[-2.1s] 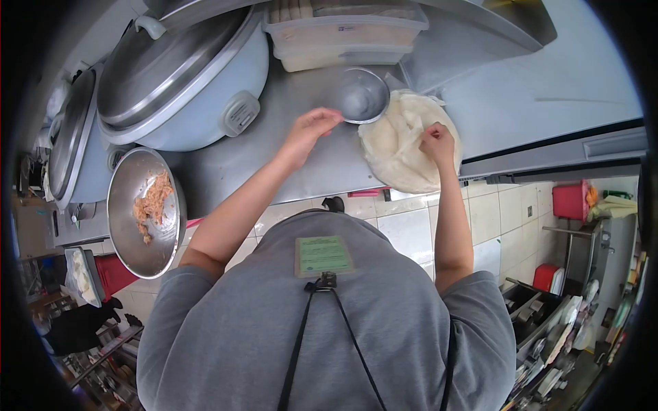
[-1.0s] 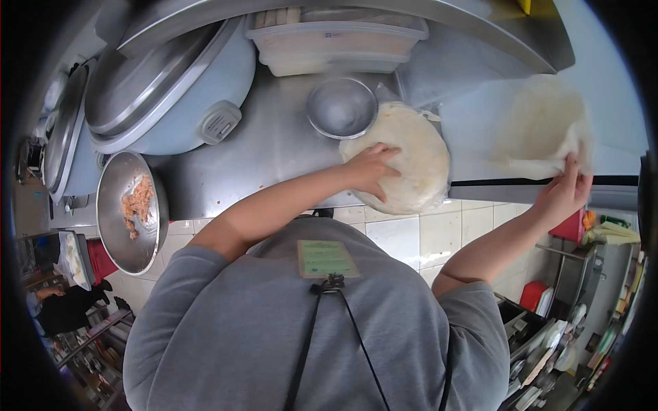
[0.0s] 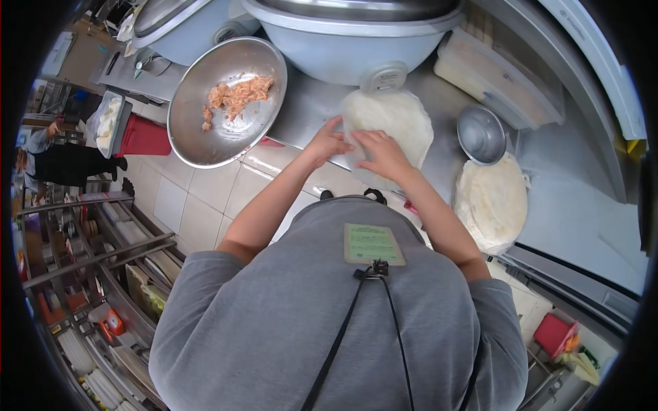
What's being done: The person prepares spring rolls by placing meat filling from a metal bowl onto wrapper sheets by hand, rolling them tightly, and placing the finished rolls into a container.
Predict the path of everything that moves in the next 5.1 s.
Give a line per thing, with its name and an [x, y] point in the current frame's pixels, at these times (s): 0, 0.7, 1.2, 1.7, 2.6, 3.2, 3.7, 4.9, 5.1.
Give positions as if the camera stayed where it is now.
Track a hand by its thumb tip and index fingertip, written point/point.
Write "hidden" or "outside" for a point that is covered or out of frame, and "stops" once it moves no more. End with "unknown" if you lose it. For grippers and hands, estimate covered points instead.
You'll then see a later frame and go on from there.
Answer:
thin round spring roll wrapper: [389, 132] [393, 135] [397, 141] [398, 144] [386, 132] [394, 146] [386, 120] [383, 116] [386, 129]
left hand: [351, 147]/[345, 122] [355, 145]/[348, 106] [366, 154]/[369, 125] [385, 130]/[380, 114] [338, 119]/[335, 116] [399, 129]/[392, 117] [372, 88]/[359, 77] [366, 52]/[372, 54] [340, 106]/[347, 102]
right hand: [362, 157]/[357, 138] [364, 141]/[363, 137] [380, 130]/[382, 114] [394, 125]/[386, 123] [419, 139]/[422, 128] [400, 125]/[416, 112] [434, 119]/[427, 120] [426, 126]/[448, 89] [445, 146]/[442, 118]

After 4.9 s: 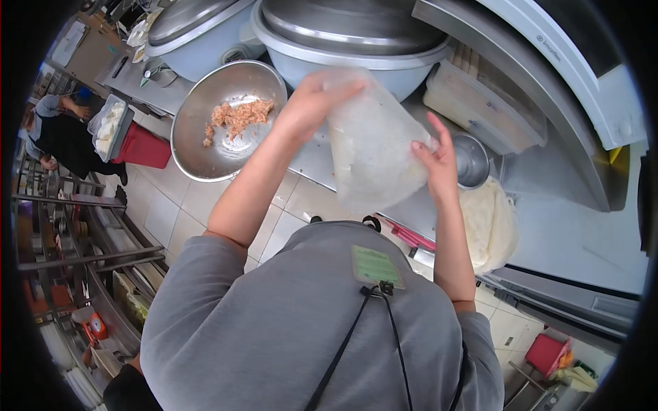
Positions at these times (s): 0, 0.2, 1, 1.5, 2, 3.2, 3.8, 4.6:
thin round spring roll wrapper: [372, 142] [374, 153] [383, 165] stops
portion of pink meat filling: hidden hidden hidden hidden [259, 132] [254, 149] [252, 152] [250, 157]
left hand: [360, 84]/[365, 86] [335, 131]/[340, 128] [365, 176]/[370, 162] [286, 141]/[279, 124] [182, 151]/[173, 146] [181, 157]/[176, 144] stops
right hand: [410, 150]/[431, 118] [428, 169]/[425, 143] [409, 141]/[408, 126] [336, 134]/[331, 118] [261, 118]/[260, 118] [255, 153]/[252, 144] [209, 141]/[207, 140] [245, 164]/[251, 158]

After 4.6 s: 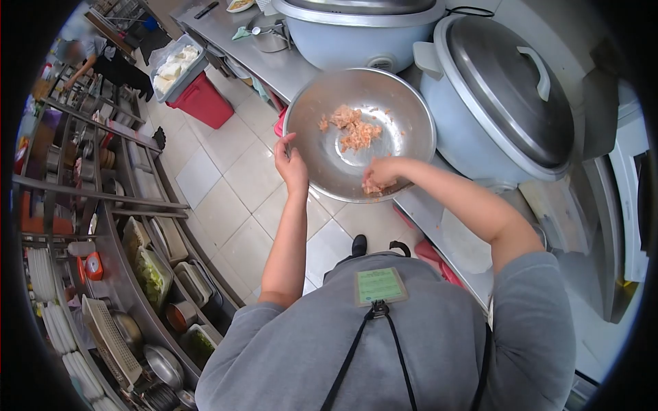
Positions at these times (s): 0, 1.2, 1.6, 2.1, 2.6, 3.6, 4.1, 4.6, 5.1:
portion of pink meat filling: [372, 184] [369, 191] [377, 195] [475, 227] [474, 226] [467, 228] [466, 227] [465, 225] [463, 222]
left hand: [292, 150]/[292, 136] [293, 151]/[293, 138] [296, 151]/[294, 140] [455, 198]/[462, 187] [464, 229]/[468, 228] [463, 229]/[472, 223] [459, 225]/[466, 219] [461, 223]/[464, 221] [458, 226]/[466, 214]
right hand: [366, 189]/[368, 183] [361, 197]/[363, 193] [366, 192]/[367, 200] [488, 219]/[484, 218] [477, 242]/[476, 238] [466, 234]/[469, 232] [470, 234]/[469, 229] [467, 230]/[465, 229] [461, 229]/[464, 224]

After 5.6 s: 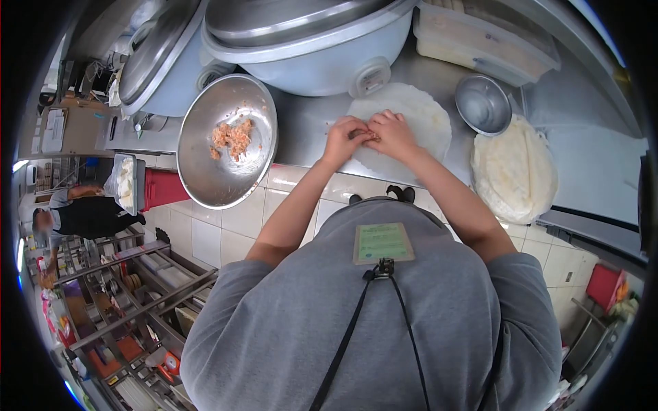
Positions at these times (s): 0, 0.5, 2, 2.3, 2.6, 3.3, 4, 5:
portion of pink meat filling: [367, 135] [378, 134] [407, 140] [404, 136] [399, 137] [407, 138] [390, 137] [388, 137]
left hand: [366, 136]/[365, 127] [381, 138]/[378, 132] [406, 142]/[407, 138] [400, 141]/[398, 130] [390, 141]/[391, 130] [406, 139]/[407, 133] [428, 140]/[426, 134] [430, 142]/[432, 137]
right hand: [369, 139]/[369, 132] [383, 141]/[383, 133] [417, 145]/[418, 141] [414, 144]/[416, 133] [406, 143]/[405, 131] [413, 144]/[415, 136] [427, 145]/[430, 138] [440, 143]/[442, 140]

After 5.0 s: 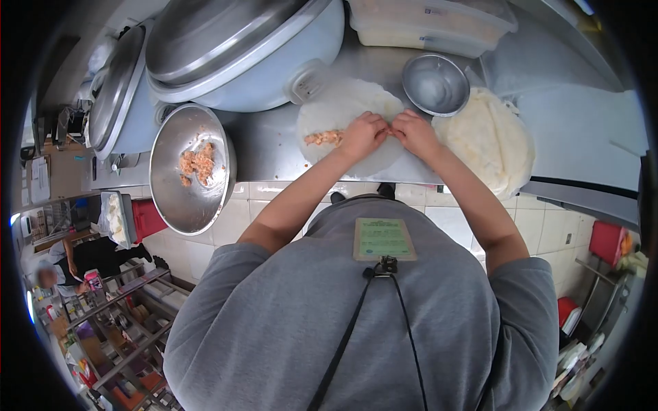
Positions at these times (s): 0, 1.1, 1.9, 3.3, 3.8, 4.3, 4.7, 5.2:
portion of pink meat filling: [339, 138] [344, 136] [336, 137] [345, 139] [355, 136] [362, 135] [346, 138] [354, 135]
left hand: [383, 134]/[384, 129] [391, 135]/[388, 128] [316, 146]/[314, 127] [326, 142]/[321, 136] [347, 137]/[343, 131] [371, 137]/[368, 130] [387, 138]/[391, 118] [320, 146]/[314, 126]
right hand: [394, 133]/[396, 130] [398, 143]/[395, 128] [337, 143]/[332, 127] [333, 145]/[330, 134] [356, 142]/[357, 135] [378, 139]/[377, 126] [396, 140]/[394, 128] [384, 174]/[377, 161]

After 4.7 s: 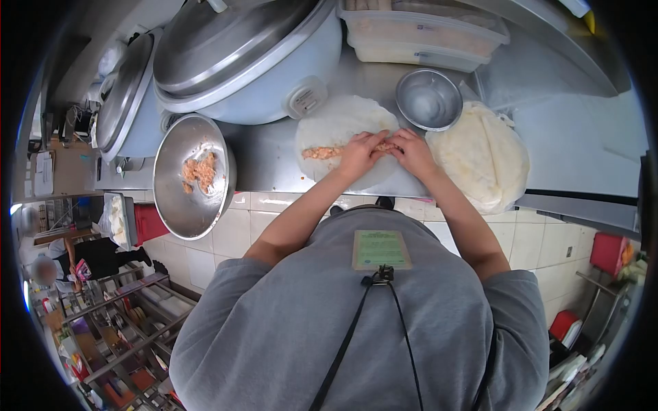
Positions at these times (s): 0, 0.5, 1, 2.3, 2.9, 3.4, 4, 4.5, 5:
thin round spring roll wrapper: [347, 142] [347, 142] [347, 142] [337, 126] [339, 130] [355, 128] [358, 128] [352, 131] [352, 131]
left hand: [381, 153]/[384, 133] [316, 160]/[310, 139] [349, 156]/[348, 149] [327, 150]/[325, 141] [308, 159]/[305, 150] [342, 124]/[338, 123] [343, 129]/[336, 122] [359, 132]/[346, 117] [362, 131]/[347, 118]
right hand: [390, 155]/[388, 143] [377, 188]/[370, 175] [359, 155]/[357, 146] [367, 137]/[370, 120] [372, 154]/[375, 144] [331, 158]/[329, 149] [324, 166]/[320, 147] [363, 160]/[363, 149] [380, 161]/[382, 150]

